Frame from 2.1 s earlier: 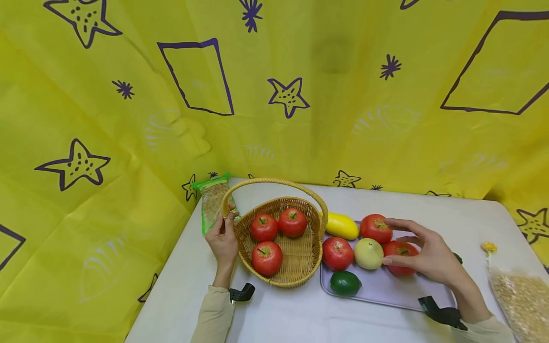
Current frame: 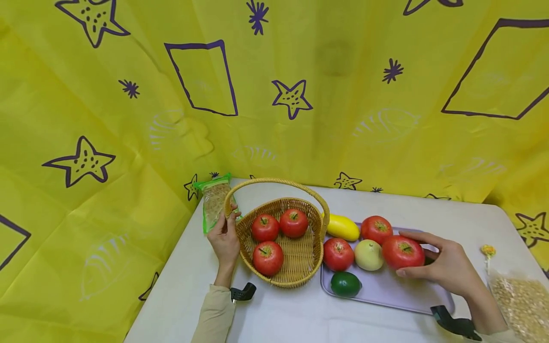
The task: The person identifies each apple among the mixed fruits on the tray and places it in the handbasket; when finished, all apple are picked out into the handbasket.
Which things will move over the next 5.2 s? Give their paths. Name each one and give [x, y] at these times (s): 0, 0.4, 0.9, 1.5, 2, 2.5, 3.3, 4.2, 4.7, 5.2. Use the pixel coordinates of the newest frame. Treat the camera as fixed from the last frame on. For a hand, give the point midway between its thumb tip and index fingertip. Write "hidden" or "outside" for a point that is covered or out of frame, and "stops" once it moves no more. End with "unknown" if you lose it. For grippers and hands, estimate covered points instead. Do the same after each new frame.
red apple: [402, 252] [386, 251] [354, 255] [320, 259] [303, 260] [294, 259] [296, 260] stops
right hand: [405, 252] [390, 250] [359, 253] [323, 257] [304, 258] [292, 260] [294, 259] [295, 260] [295, 260] [302, 262]

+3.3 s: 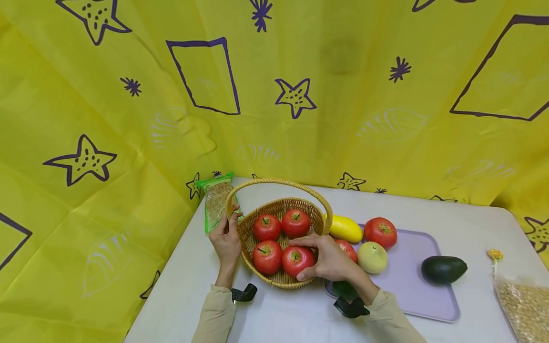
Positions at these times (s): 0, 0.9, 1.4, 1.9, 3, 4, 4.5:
right hand: [296, 261] [297, 262] [297, 261] [304, 263] [387, 224] [384, 227] [393, 226]

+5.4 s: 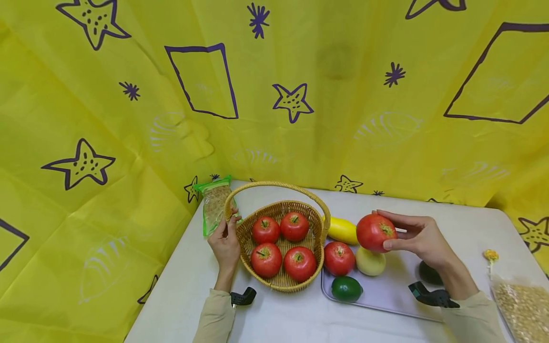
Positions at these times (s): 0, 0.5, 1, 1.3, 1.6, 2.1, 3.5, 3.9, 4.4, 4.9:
red apple: [376, 232] [359, 244] [334, 254] [303, 256] [284, 249] [263, 238] [249, 234] stops
right hand: [386, 229] [367, 239] [339, 250] [308, 251] [285, 245] [263, 235] [247, 231] [248, 234] [248, 237] [260, 237]

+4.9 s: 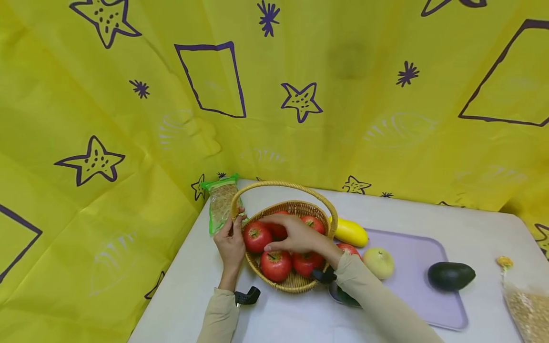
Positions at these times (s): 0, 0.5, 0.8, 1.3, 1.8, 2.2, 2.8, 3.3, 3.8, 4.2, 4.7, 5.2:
red apple: [348, 252] [348, 252] [348, 252] [349, 262] [348, 263] [348, 261] [355, 256] [357, 257] [333, 274] [310, 271] [295, 258] [294, 243]
right hand: [266, 236] [308, 256] [348, 252] [346, 254] [343, 259] [344, 258] [356, 250] [359, 249] [334, 262] [313, 260] [295, 248] [290, 231]

